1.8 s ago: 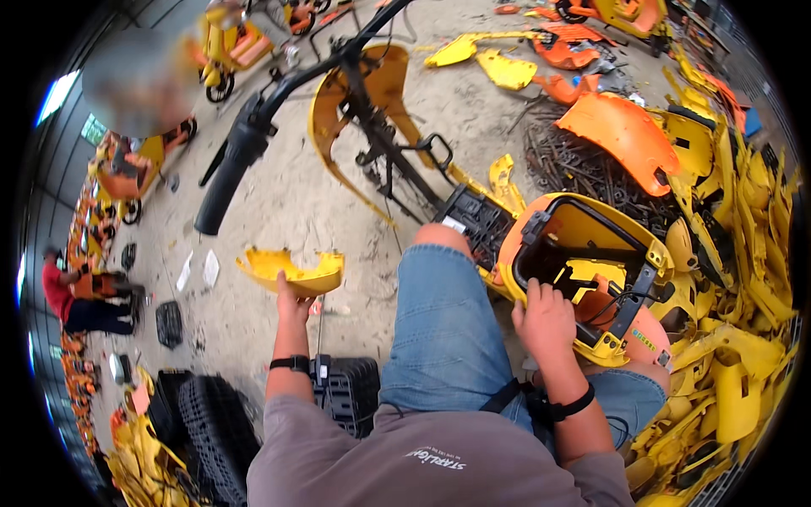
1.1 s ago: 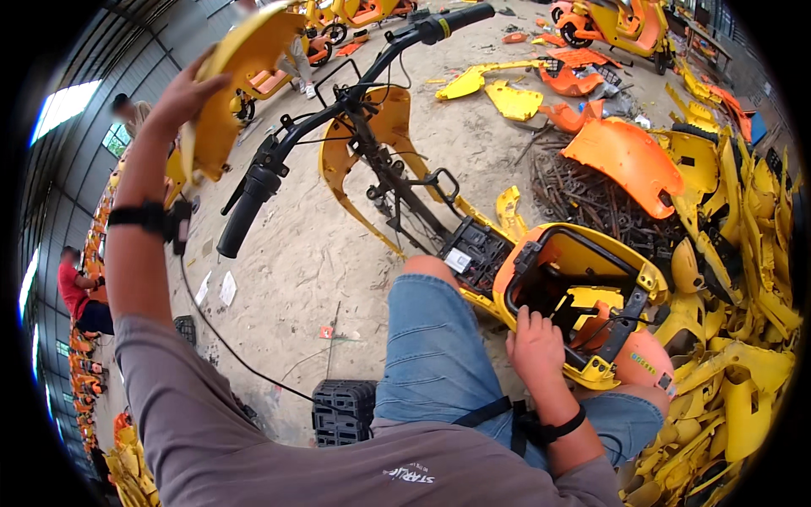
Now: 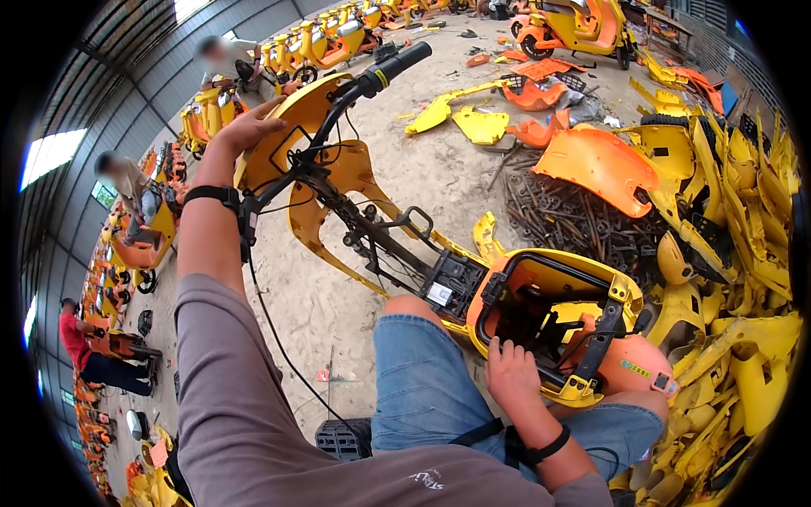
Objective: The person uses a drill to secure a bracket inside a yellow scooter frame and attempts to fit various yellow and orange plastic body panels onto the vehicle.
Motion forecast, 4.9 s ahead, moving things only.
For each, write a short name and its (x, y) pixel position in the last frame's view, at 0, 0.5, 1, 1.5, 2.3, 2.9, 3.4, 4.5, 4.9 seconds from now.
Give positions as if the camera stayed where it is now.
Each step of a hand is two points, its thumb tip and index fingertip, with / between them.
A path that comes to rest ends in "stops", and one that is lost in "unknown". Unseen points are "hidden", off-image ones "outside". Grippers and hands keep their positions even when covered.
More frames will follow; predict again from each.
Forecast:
curved yellow plastic front panel: (291, 129) (288, 135) (286, 136) (292, 134) (290, 140) (287, 149) (286, 137) (119, 226) (320, 383)
left hand: (285, 126)/(285, 97) (278, 140)/(277, 107) (266, 152)/(266, 122) (267, 159)/(267, 123) (259, 172)/(271, 127) (259, 171)/(272, 128) (254, 154)/(259, 122) (129, 269)/(125, 245) (324, 396)/(330, 393)
right hand: (492, 365)/(501, 340) (492, 367)/(500, 340) (492, 367)/(501, 341) (494, 367)/(501, 342) (483, 366)/(491, 330) (494, 375)/(510, 342) (495, 367)/(507, 338) (493, 361)/(507, 339) (508, 341)/(521, 324)

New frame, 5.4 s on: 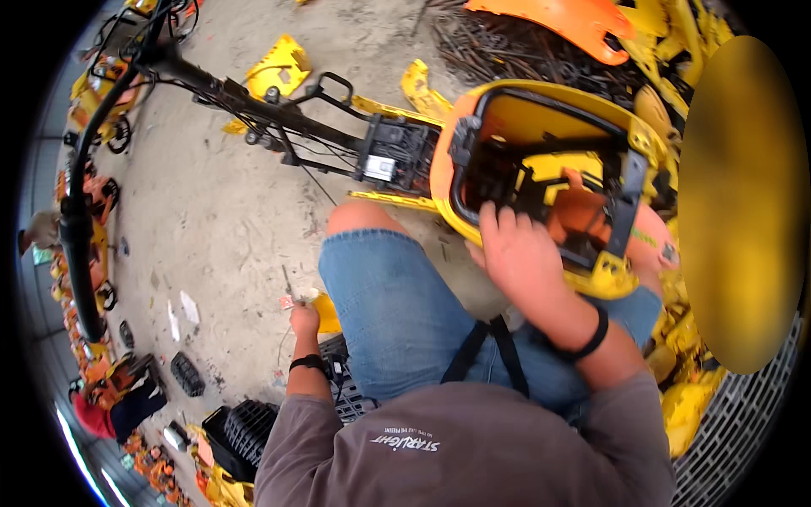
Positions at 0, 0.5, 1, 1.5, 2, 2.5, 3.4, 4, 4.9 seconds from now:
stripped yellow and orange scooter frame: (403, 155) (396, 143) (308, 98) (294, 83) (323, 105) (329, 113) (296, 121) (290, 107) (292, 96)
left hand: (308, 302)/(304, 305) (182, 220)/(172, 174) (150, 251)/(106, 225) (162, 293)/(118, 257) (130, 286)/(127, 277) (213, 44)/(226, 51) (201, 46)/(208, 52) (173, 58)/(182, 63) (170, 61)/(186, 67)
right hand: (480, 245)/(493, 207) (474, 265)/(476, 228) unknown

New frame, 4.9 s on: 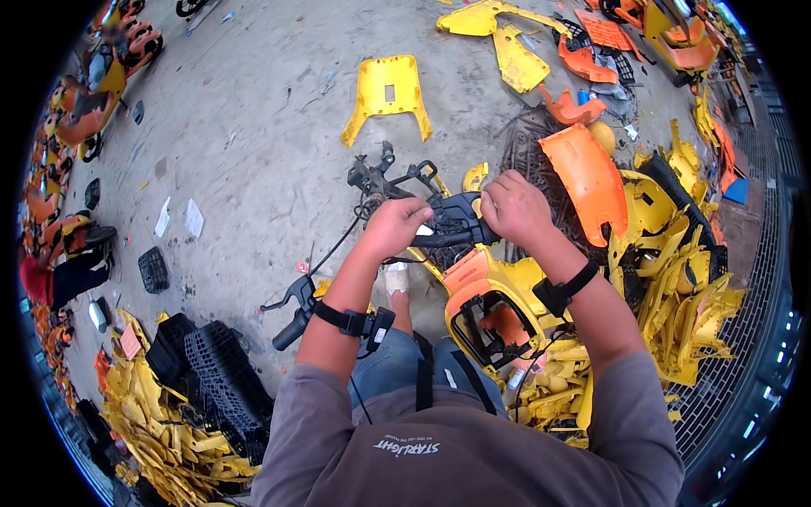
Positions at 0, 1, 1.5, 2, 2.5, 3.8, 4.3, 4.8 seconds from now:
stripped yellow and orange scooter frame: (450, 247) (463, 237) (478, 211) (477, 208) (495, 206) (481, 202) (487, 206) (501, 209)
left hand: (428, 213)/(427, 212) (449, 219)/(447, 217) (438, 222)/(438, 221) (442, 231)/(441, 229) (422, 247)/(429, 242) (413, 242)/(423, 235) (423, 240)/(441, 232) (436, 217)/(448, 218)
right hand: (484, 197)/(492, 197) (504, 223)/(513, 230) (508, 234)/(513, 237) (504, 248)/(509, 242) (502, 267)/(504, 259) (489, 258)/(501, 258) (491, 258)/(501, 256) (493, 259)/(502, 266)

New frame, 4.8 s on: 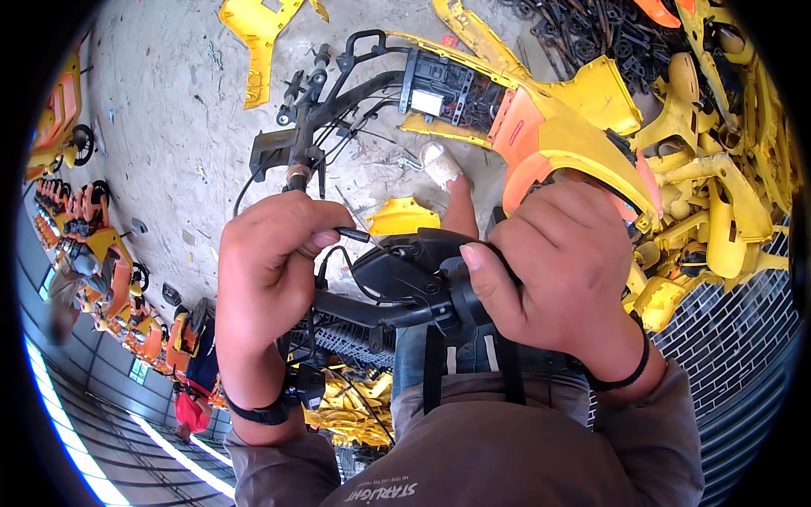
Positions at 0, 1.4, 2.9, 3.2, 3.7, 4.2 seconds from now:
stripped yellow and orange scooter frame: (450, 94) (426, 118) (386, 212) (348, 193) (373, 224) (400, 214)
left hand: (320, 234)/(336, 222) (334, 307)/(339, 293) (341, 241)/(307, 212) (222, 378)/(206, 370) (369, 323)/(337, 315) (373, 305)/(342, 299)
right hand: (481, 250)/(511, 250) (455, 306)/(473, 270) (549, 187)/(547, 180) (520, 37)/(530, 43) unknown

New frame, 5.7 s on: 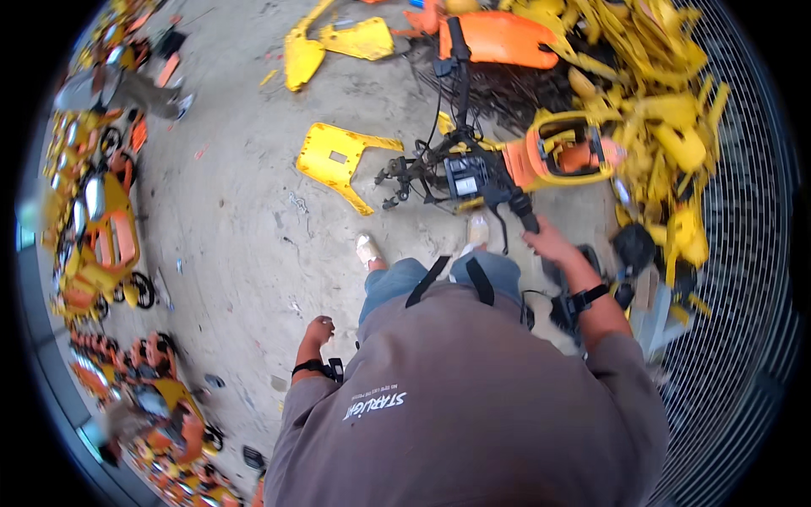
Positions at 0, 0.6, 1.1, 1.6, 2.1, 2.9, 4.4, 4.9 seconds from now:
stripped yellow and orange scooter frame: (475, 175) (467, 181) (491, 165) (488, 155) (480, 151) (482, 151) (475, 150) (485, 159)
left hand: (331, 323)/(331, 321) (303, 213)/(304, 209) (405, 187)/(398, 171) (419, 175)/(413, 171) (430, 177)/(422, 167) (425, 173)/(418, 166) (417, 176)/(419, 153) (364, 151)/(363, 152)
right hand: (523, 234)/(527, 225) (529, 252)/(545, 239) (512, 240)/(522, 233) (518, 244)/(527, 236) (519, 248)/(532, 238) (519, 245)/(532, 234) (525, 243)/(537, 233) (520, 235)/(530, 231)

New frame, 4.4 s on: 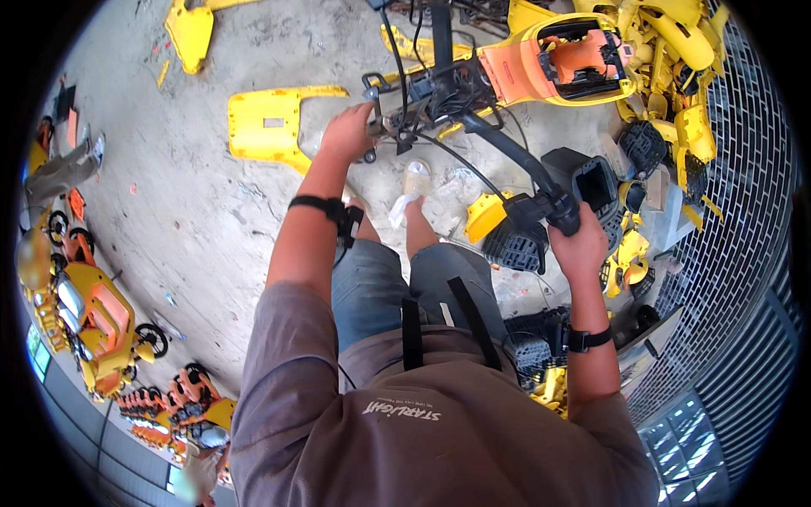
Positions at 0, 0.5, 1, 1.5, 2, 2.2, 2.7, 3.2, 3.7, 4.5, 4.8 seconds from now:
stripped yellow and orange scooter frame: (456, 86) (480, 107) (493, 102) (498, 106) (498, 110) (500, 111) (502, 112) (505, 111) (492, 105) (468, 101) (464, 96)
left hand: (378, 136)/(373, 103) (290, 146)/(291, 142) (401, 142)/(395, 122) (411, 136)/(408, 125) (420, 151)/(385, 108) (399, 130)/(388, 107) (399, 123)/(393, 107) (397, 130)/(393, 107) (398, 120)/(390, 116) (399, 132)/(391, 116) (404, 131)/(392, 116)
right hand: (555, 222)/(570, 207) (547, 212)/(559, 202) (540, 214)/(551, 196) (537, 215)/(550, 198) (535, 214)/(549, 200) (536, 214)/(550, 200) (537, 213)/(552, 200) (537, 213)/(552, 200) (540, 218)/(554, 208) (547, 219)/(562, 207) (548, 222)/(564, 206)

